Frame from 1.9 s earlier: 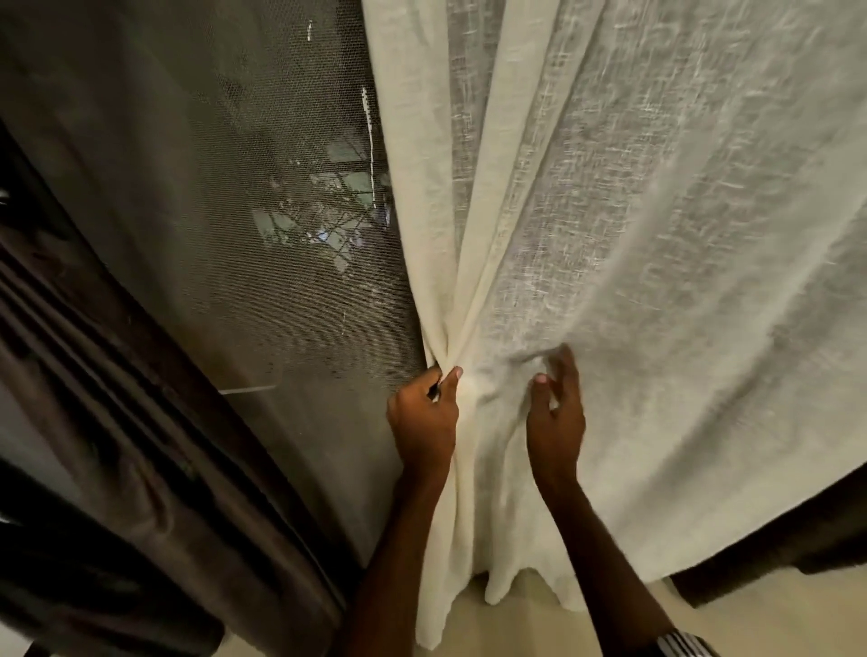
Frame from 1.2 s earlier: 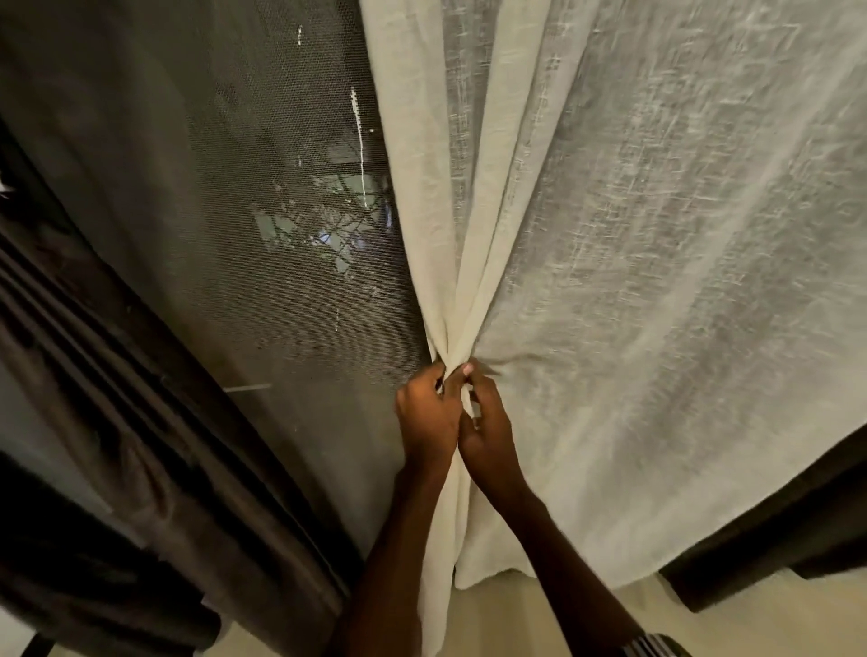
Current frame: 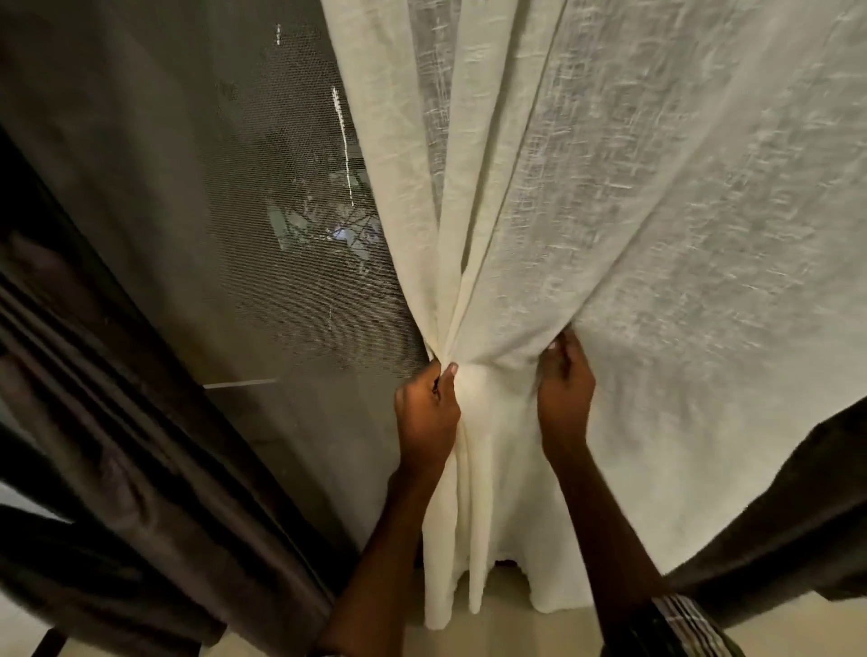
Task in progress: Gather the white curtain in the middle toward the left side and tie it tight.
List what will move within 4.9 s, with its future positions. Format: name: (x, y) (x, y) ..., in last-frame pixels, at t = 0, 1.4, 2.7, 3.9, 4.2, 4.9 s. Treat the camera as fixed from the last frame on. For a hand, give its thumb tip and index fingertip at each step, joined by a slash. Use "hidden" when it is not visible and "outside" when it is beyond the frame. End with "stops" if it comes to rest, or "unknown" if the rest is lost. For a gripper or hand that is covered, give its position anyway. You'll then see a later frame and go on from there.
white sheer curtain: (549, 284) (571, 273) (555, 245) (577, 248) (566, 247) (576, 266)
left hand: (449, 363)/(442, 398) (501, 342)/(493, 376) (510, 329)/(515, 345) (552, 327)/(550, 364) (560, 327)/(560, 331) (497, 398)/(496, 395)
right hand: (552, 345)/(558, 321) (535, 356)/(541, 365) (522, 363)/(514, 338) (627, 331)/(657, 306) (577, 335)/(558, 324) (529, 327)/(547, 318)

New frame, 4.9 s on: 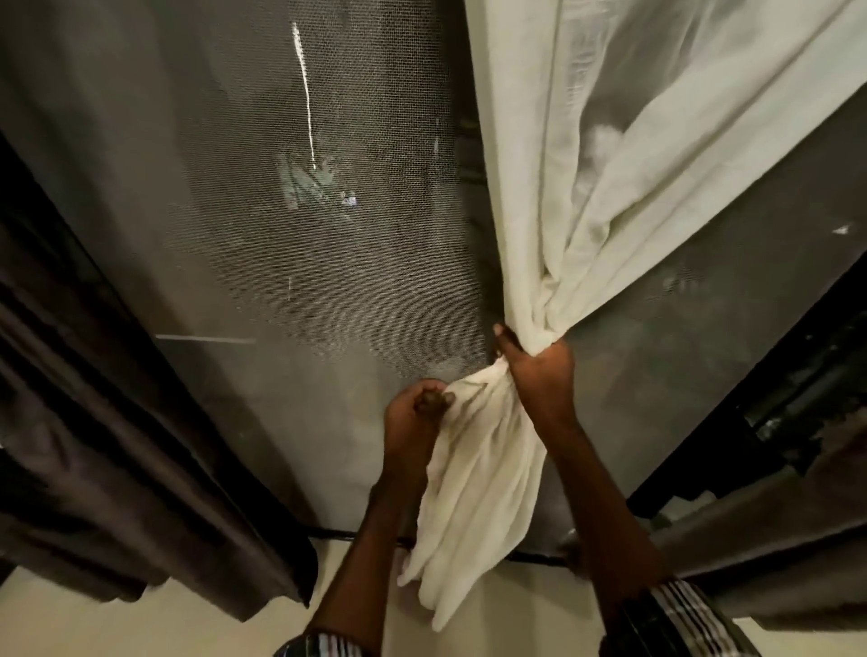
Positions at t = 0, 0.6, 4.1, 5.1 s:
white sheer curtain: (555, 271) (570, 270) (592, 300) (575, 281)
left hand: (451, 399)/(448, 396) (494, 359)/(513, 360) (555, 400)/(559, 376) (538, 360)/(524, 337)
right hand: (494, 329)/(517, 322) (500, 334)/(508, 324) (554, 383)/(563, 335) (540, 402)/(543, 401)

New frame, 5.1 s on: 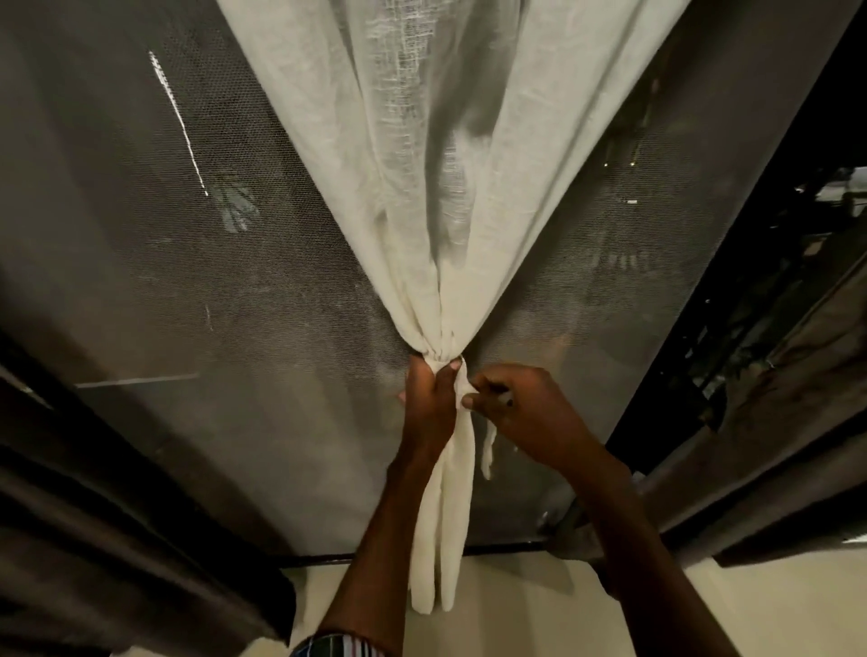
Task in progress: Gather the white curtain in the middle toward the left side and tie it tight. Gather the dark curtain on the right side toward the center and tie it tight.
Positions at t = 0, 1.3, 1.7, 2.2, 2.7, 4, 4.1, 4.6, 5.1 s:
white sheer curtain: (440, 284) (452, 288) (462, 290) (473, 339) stops
dark brown curtain: (779, 447) (779, 447) (779, 447) (779, 447) outside outside outside (862, 256) (840, 254)
left hand: (458, 359)/(445, 338) (438, 347)/(455, 345) (437, 354)/(455, 363) (544, 385)/(545, 371) (771, 388)/(770, 388) outside/(847, 306) (837, 318)/(815, 323) (772, 316)/(764, 289) (757, 304)/(734, 294)
right hand: (465, 399)/(469, 398) (458, 377)/(455, 369) (447, 387)/(455, 380) (579, 344)/(566, 326) outside (842, 363)/(832, 336) outside (801, 324)/(774, 308) outside

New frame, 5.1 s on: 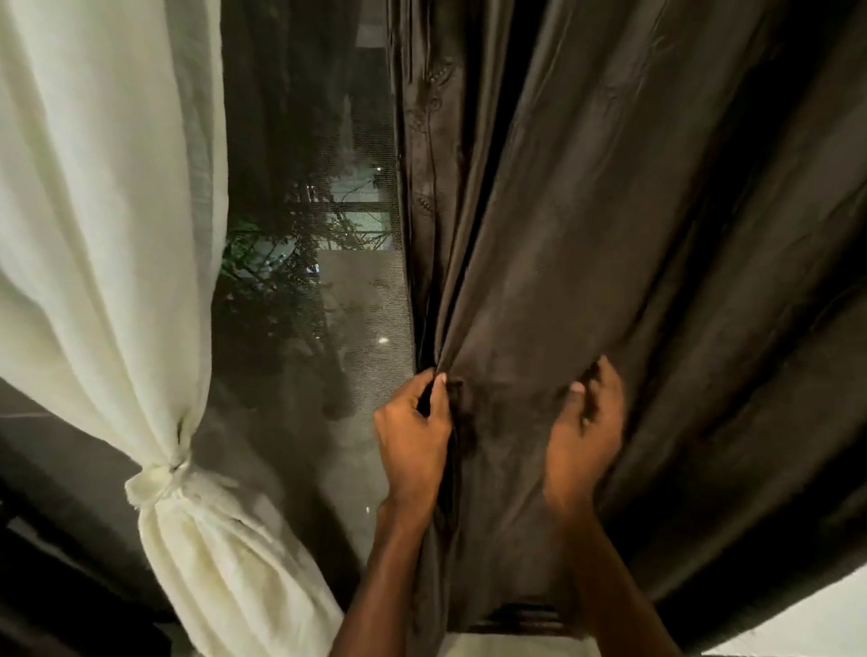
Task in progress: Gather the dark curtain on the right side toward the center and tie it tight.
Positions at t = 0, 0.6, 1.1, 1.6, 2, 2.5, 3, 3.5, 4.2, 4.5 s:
dark brown curtain: (610, 332) (625, 331) (621, 321) (628, 320) (635, 317) (626, 314) (651, 321) (639, 329) (659, 321) (666, 316)
left hand: (437, 376)/(432, 365) (472, 373)/(468, 360) (467, 369)/(469, 344) (485, 366)/(479, 357) (518, 369)/(512, 355) (526, 370)/(530, 361) (565, 373)/(544, 373) (567, 372)/(558, 401) (608, 370)/(609, 372) (584, 371)/(584, 370)
right hand: (581, 391)/(596, 364) (516, 384)/(538, 359) (495, 392)/(485, 376) (595, 375)/(615, 353) (514, 391)/(521, 364) (573, 381)/(572, 355) (693, 385)/(722, 377) (679, 372)/(690, 355) (608, 395)/(600, 376) (724, 379)/(731, 358)

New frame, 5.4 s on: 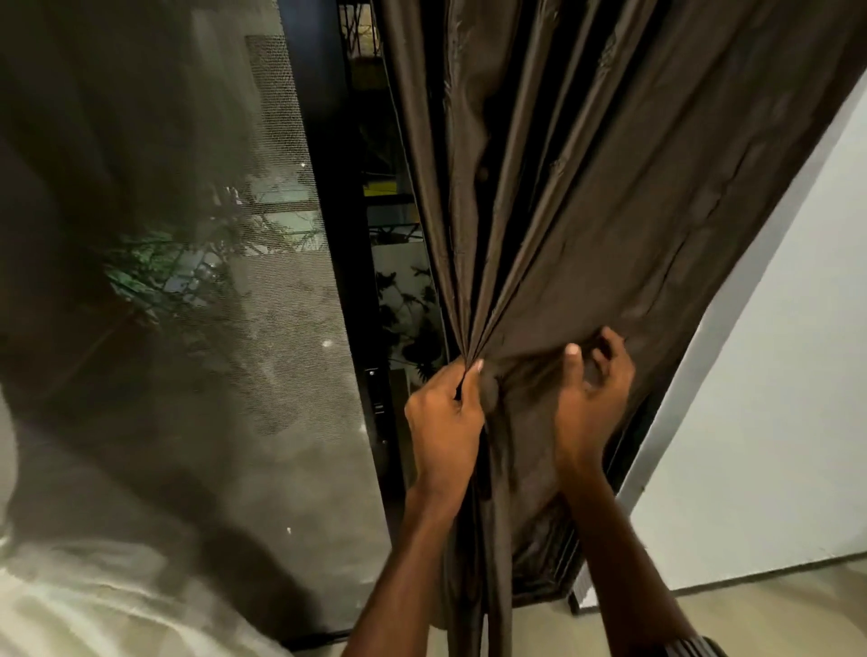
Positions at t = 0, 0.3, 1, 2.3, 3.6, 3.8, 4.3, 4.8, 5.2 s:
dark brown curtain: (555, 284) (529, 285) (534, 284) (510, 291) (532, 313) (530, 312) (515, 324) (512, 336) (496, 325)
left hand: (473, 364)/(478, 372) (475, 355)/(477, 354) (477, 350)/(480, 364) (487, 353)/(490, 354) (439, 409)/(451, 395) (439, 402)/(443, 395) (513, 424)/(510, 385) (519, 422)/(520, 397) (523, 388)/(463, 366)
right hand: (572, 350)/(599, 330) (525, 356)/(520, 350) (511, 402)/(485, 352) (518, 373)/(512, 355) (487, 350)/(533, 324) (493, 361)/(528, 328) (473, 376)/(497, 334) (539, 412)/(523, 419) (538, 402)/(534, 399)

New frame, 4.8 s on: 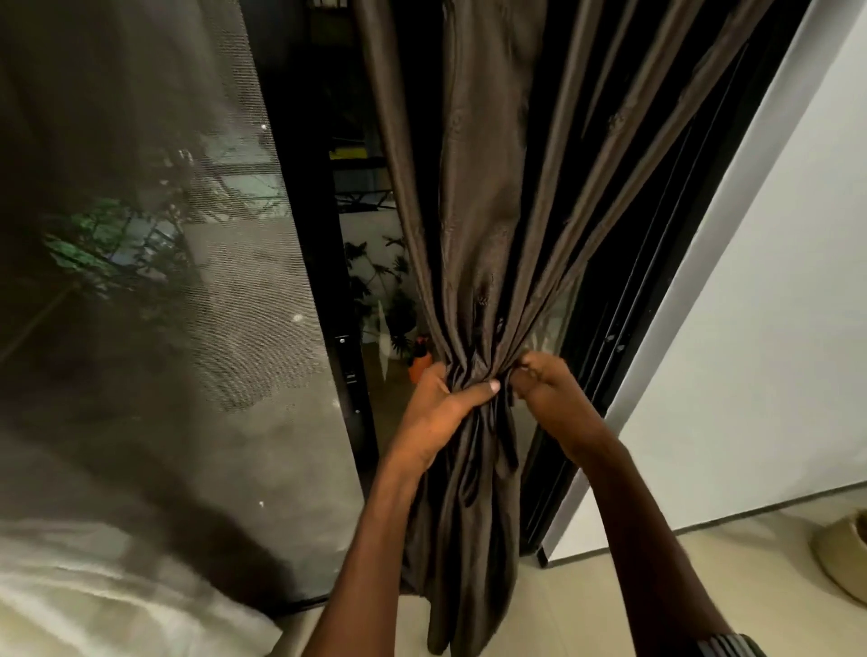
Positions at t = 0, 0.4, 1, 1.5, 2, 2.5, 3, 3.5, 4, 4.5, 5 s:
dark brown curtain: (488, 298) (471, 287) (482, 274) (474, 283) (495, 286) (486, 288) (500, 287) stops
left hand: (494, 386)/(495, 360) (498, 351)/(437, 331) (461, 366)/(448, 335) (432, 361)/(425, 339) (491, 370)/(504, 378) (490, 351)/(506, 355) (511, 366)/(516, 365) (481, 384)/(492, 363) (482, 362)/(485, 362) (499, 358)/(493, 363) (482, 363)/(480, 353)
right hand: (514, 375)/(498, 383) (513, 366)/(509, 363) (471, 328)/(486, 318) (480, 327)/(487, 315) (486, 339)/(487, 325) (543, 357)/(535, 342) (515, 352)/(510, 380) (515, 363)/(508, 358) (505, 376)/(500, 369) (510, 366)/(506, 368) (508, 360)/(512, 371)

